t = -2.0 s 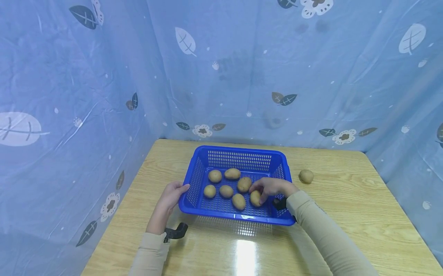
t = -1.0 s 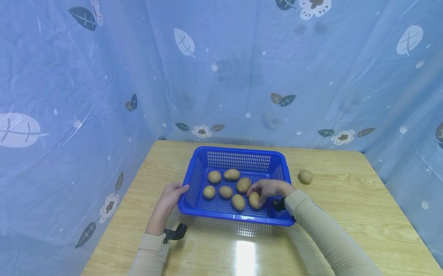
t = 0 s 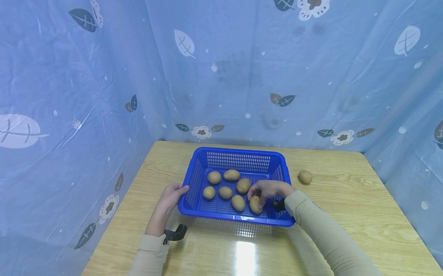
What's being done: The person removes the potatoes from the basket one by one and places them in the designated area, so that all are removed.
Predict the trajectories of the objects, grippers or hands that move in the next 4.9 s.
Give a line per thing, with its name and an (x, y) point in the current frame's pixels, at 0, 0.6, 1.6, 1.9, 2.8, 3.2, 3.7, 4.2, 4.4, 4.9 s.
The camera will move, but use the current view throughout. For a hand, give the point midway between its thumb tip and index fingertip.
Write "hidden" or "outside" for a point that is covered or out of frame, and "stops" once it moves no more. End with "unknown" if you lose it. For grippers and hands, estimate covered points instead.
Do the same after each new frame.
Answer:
light brown oval potato: (255, 205) (254, 202) (253, 185) (257, 179) (272, 165) (283, 159) (298, 158) (308, 160) (313, 162) (320, 169)
right hand: (256, 205) (255, 202) (253, 186) (257, 179) (273, 165) (285, 158) (300, 156) (311, 159) (316, 161) (324, 168)

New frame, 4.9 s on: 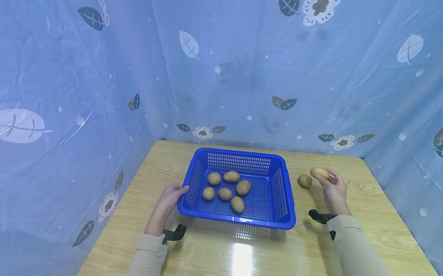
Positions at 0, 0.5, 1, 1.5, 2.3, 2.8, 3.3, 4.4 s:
light brown oval potato: (320, 173) (324, 180) (325, 184) stops
right hand: (324, 172) (329, 178) (329, 183) (329, 183) (332, 182) (334, 181) (335, 181) (338, 173)

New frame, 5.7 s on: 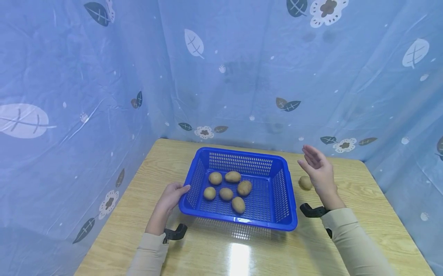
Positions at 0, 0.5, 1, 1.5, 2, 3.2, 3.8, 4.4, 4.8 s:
right hand: (305, 153) (285, 152) (265, 156) (256, 156) (249, 162) (248, 179) (248, 183) (246, 185) (245, 186)

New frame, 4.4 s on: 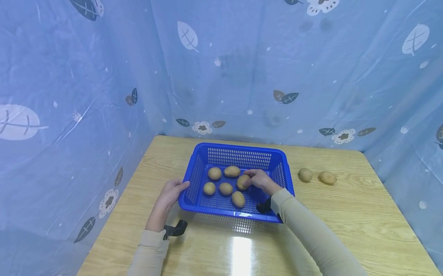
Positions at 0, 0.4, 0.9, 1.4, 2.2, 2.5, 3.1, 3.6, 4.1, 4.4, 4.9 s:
large brown oblong potato: (244, 182) (244, 183) (243, 183) (243, 182) (243, 183) (244, 181) (246, 172) (248, 164) (255, 159) (261, 156) (277, 153)
right hand: (245, 180) (244, 181) (243, 183) (242, 183) (243, 183) (243, 182) (246, 171) (248, 163) (255, 158) (262, 154) (278, 150)

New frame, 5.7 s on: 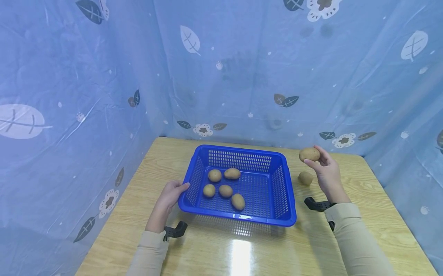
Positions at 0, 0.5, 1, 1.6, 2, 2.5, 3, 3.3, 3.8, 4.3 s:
large brown oblong potato: (310, 155) (321, 162) (332, 166) (347, 174) (350, 180) (350, 184) stops
right hand: (312, 152) (327, 158) (338, 163) (352, 172) (356, 178) (357, 182) stops

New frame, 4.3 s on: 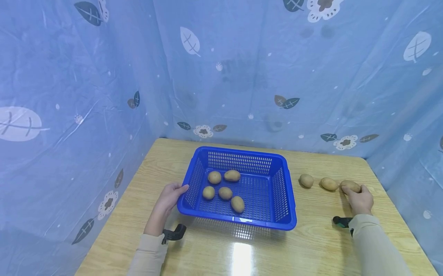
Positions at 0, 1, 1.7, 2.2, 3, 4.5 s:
right hand: (359, 185) (359, 184) (357, 172) (341, 165) (318, 154) (268, 153)

